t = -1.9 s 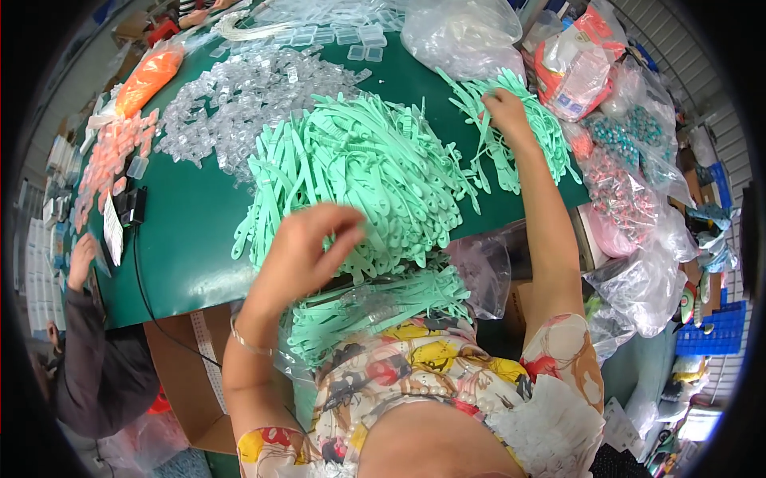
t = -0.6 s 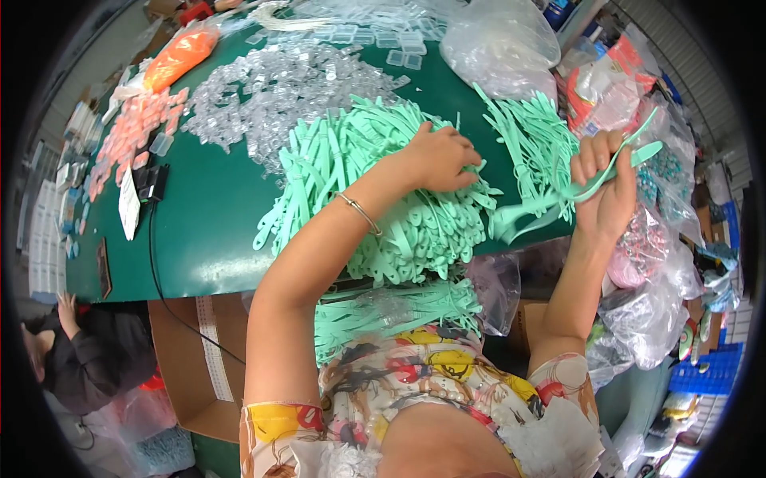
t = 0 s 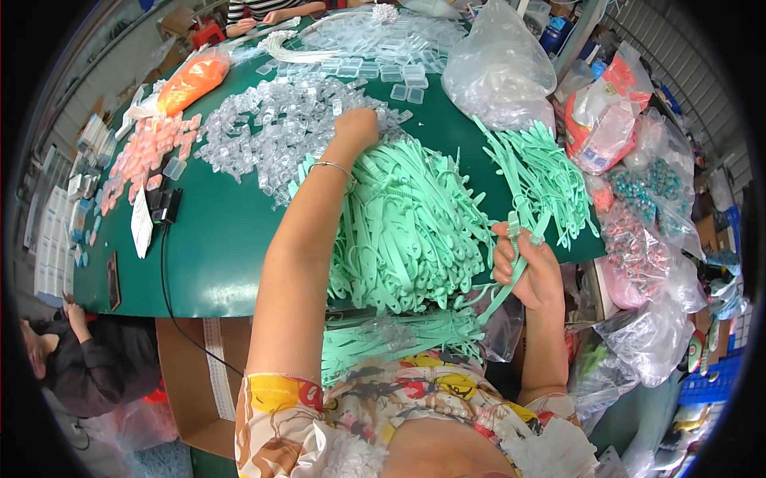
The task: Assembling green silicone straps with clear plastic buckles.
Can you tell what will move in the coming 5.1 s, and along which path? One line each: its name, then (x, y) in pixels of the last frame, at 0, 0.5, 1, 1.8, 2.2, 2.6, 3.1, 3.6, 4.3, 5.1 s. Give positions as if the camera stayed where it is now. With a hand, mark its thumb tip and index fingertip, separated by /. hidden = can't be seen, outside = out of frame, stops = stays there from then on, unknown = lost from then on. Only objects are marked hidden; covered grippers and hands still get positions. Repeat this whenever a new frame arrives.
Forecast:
pair of green silicone straps: (518, 257) (490, 266) (462, 294) (441, 309) (439, 317) (433, 319) (426, 320) (425, 324) (437, 323) (428, 328)
clear plastic buckle: hidden (425, 213) (421, 281) (418, 303) (411, 317) (414, 330) (406, 325) stops
left hand: (372, 129)/(371, 122) (414, 206)/(421, 209) (399, 268)/(421, 280) (417, 304)/(418, 296) (403, 311)/(419, 305) (406, 330)/(412, 328) (403, 326)/(406, 325) (399, 328)/(406, 319) (412, 333)/(411, 323) (411, 323)/(415, 341)
right hand: (524, 234)/(496, 224) (492, 245)/(469, 237) (450, 293)/(437, 279) (445, 305)/(441, 307) (426, 337)/(425, 306) (424, 329)/(420, 311) (416, 330)/(415, 313) (417, 332)/(417, 316) (427, 319)/(431, 323) (423, 332)/(428, 327)

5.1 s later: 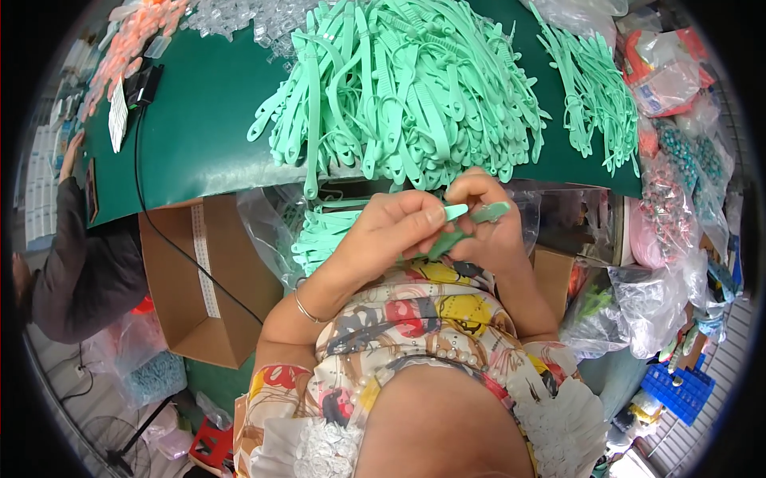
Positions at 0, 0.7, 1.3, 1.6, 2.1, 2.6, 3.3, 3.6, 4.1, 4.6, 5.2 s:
pair of green silicone straps: (461, 219) (462, 216) (451, 214) (458, 216) (445, 210) (449, 206) (456, 217) (451, 221) (449, 222) (450, 228) (447, 251)
clear plastic buckle: (428, 216) (428, 218) (391, 180) (432, 200) (429, 196) (438, 201) (427, 216) (424, 216) (425, 225) hidden hidden
left hand: (440, 208)/(440, 234) (422, 217)/(425, 226) (391, 180)/(403, 171) (446, 223)/(440, 210) (410, 186)/(418, 217) (419, 194)/(426, 225) (417, 211)/(440, 200) (430, 216)/(438, 220) (426, 212)/(418, 218) (432, 226)/(423, 221) (436, 252)/(432, 256)
right hand: (455, 223)/(461, 218) (442, 234)/(448, 204) (441, 224)/(446, 186) (440, 220)/(440, 193) (448, 213)/(456, 204) (447, 207)/(455, 198) (442, 226)/(444, 206) (440, 230)/(443, 205) (435, 234)/(442, 209) (430, 235)/(439, 212) (451, 245)/(459, 260)

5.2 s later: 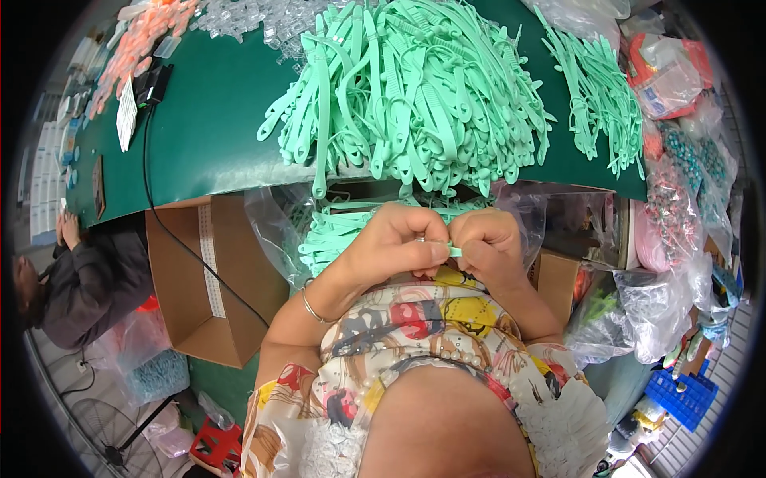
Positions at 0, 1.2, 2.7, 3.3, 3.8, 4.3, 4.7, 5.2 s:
pair of green silicone straps: (454, 251) (431, 241) hidden hidden hidden hidden hidden hidden
pair of green silicone straps: hidden hidden (507, 56) (572, 59) (617, 55) (709, 110) (644, 178) (578, 173)
left hand: (443, 252)/(439, 256) (343, 259)/(344, 243) (488, 59)/(486, 57) (477, 59)/(500, 57) (502, 79)/(519, 80) (494, 83)/(514, 78) outside outside
right hand: (457, 245)/(465, 260) (474, 248)/(475, 234) (503, 65)/(513, 59) (576, 49)/(568, 46) (639, 44)/(631, 40) unknown

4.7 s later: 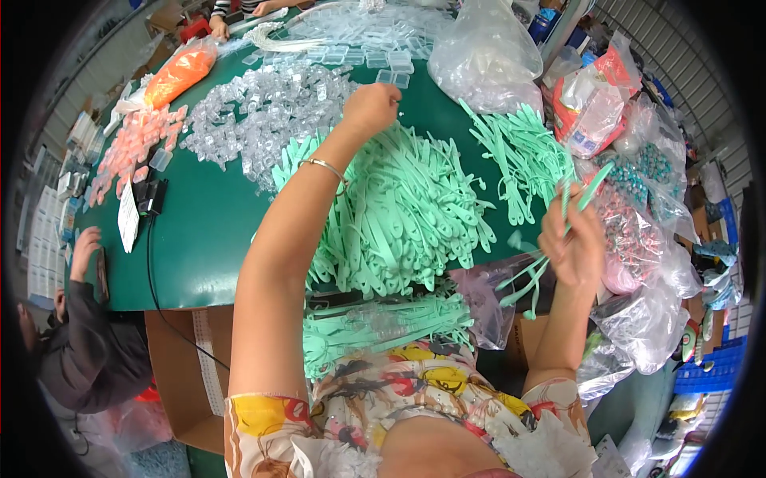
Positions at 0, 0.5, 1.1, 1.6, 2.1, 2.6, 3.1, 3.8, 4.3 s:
pair of green silicone straps: (560, 233) (506, 249) (484, 252) (442, 291) (437, 294) (450, 288) (436, 297) (423, 295) (438, 311)
clear plastic buckle: hidden hidden (450, 248) (428, 264) (425, 273) (427, 285) (409, 312) (398, 308) (405, 317)
left hand: (392, 103)/(397, 98) (384, 108)/(379, 106) (439, 235)/(443, 248) (411, 250)/(427, 274) (408, 260)/(421, 284) (419, 292)/(419, 287) (408, 295)/(410, 300) (408, 313)/(398, 298) (412, 325)/(403, 318)
right hand: (576, 198)/(559, 184) (512, 232)/(497, 231) (470, 256)/(453, 242) (453, 288)/(443, 253) (447, 288)/(435, 255) (451, 295)/(450, 291) (422, 309)/(423, 293) (429, 297)/(427, 288) (428, 310)/(430, 319)

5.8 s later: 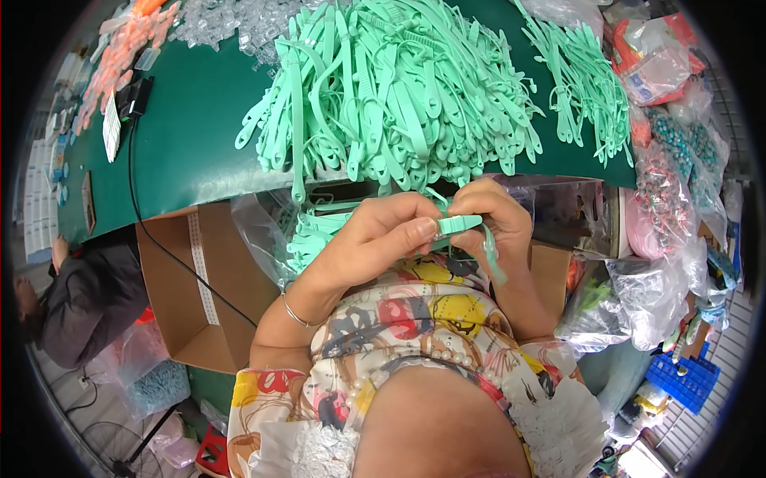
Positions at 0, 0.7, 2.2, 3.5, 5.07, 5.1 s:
pair of green silicone straps: (464, 225) (464, 230) (433, 217) (438, 222) (449, 223) (448, 221)
clear plastic buckle: (436, 228) (462, 186) (422, 210) (418, 224) (425, 227) (425, 227)
left hand: (431, 224)/(440, 234) (431, 208)/(428, 182) (400, 197)/(413, 212) (414, 220)/(410, 225) (426, 219)/(427, 236) (424, 217)/(427, 235)
right hand: (445, 239)/(450, 212) (441, 212)/(444, 190) (443, 206)/(432, 213) (424, 234)/(431, 210) (433, 233)/(438, 205) (435, 233)/(440, 205)

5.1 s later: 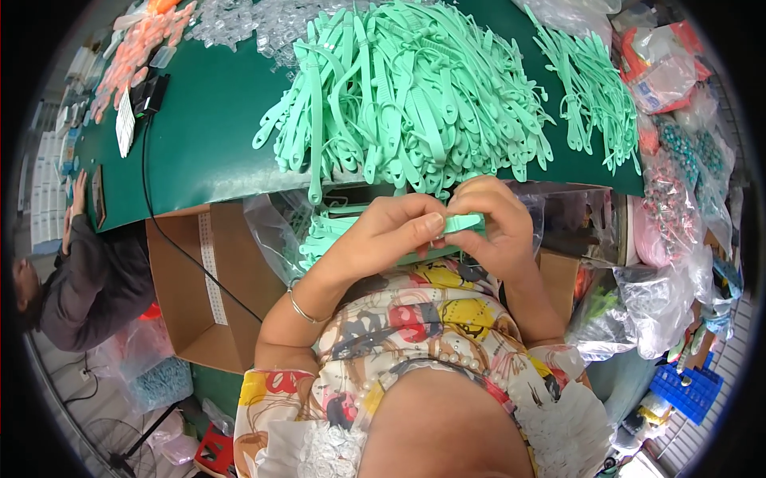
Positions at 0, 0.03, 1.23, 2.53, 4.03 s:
pair of green silicone straps: (463, 223) (463, 222) (411, 230) hidden hidden
pair of green silicone straps: hidden hidden hidden (612, 86) (595, 161)
left hand: (441, 218)/(442, 236) (440, 217)/(442, 235) (348, 259)/(355, 230) (506, 108)/(521, 89) outside
right hand: (448, 233)/(454, 206) (450, 233)/(456, 206) (568, 70)/(572, 71) (626, 73)/(619, 70) (601, 165)/(588, 143)

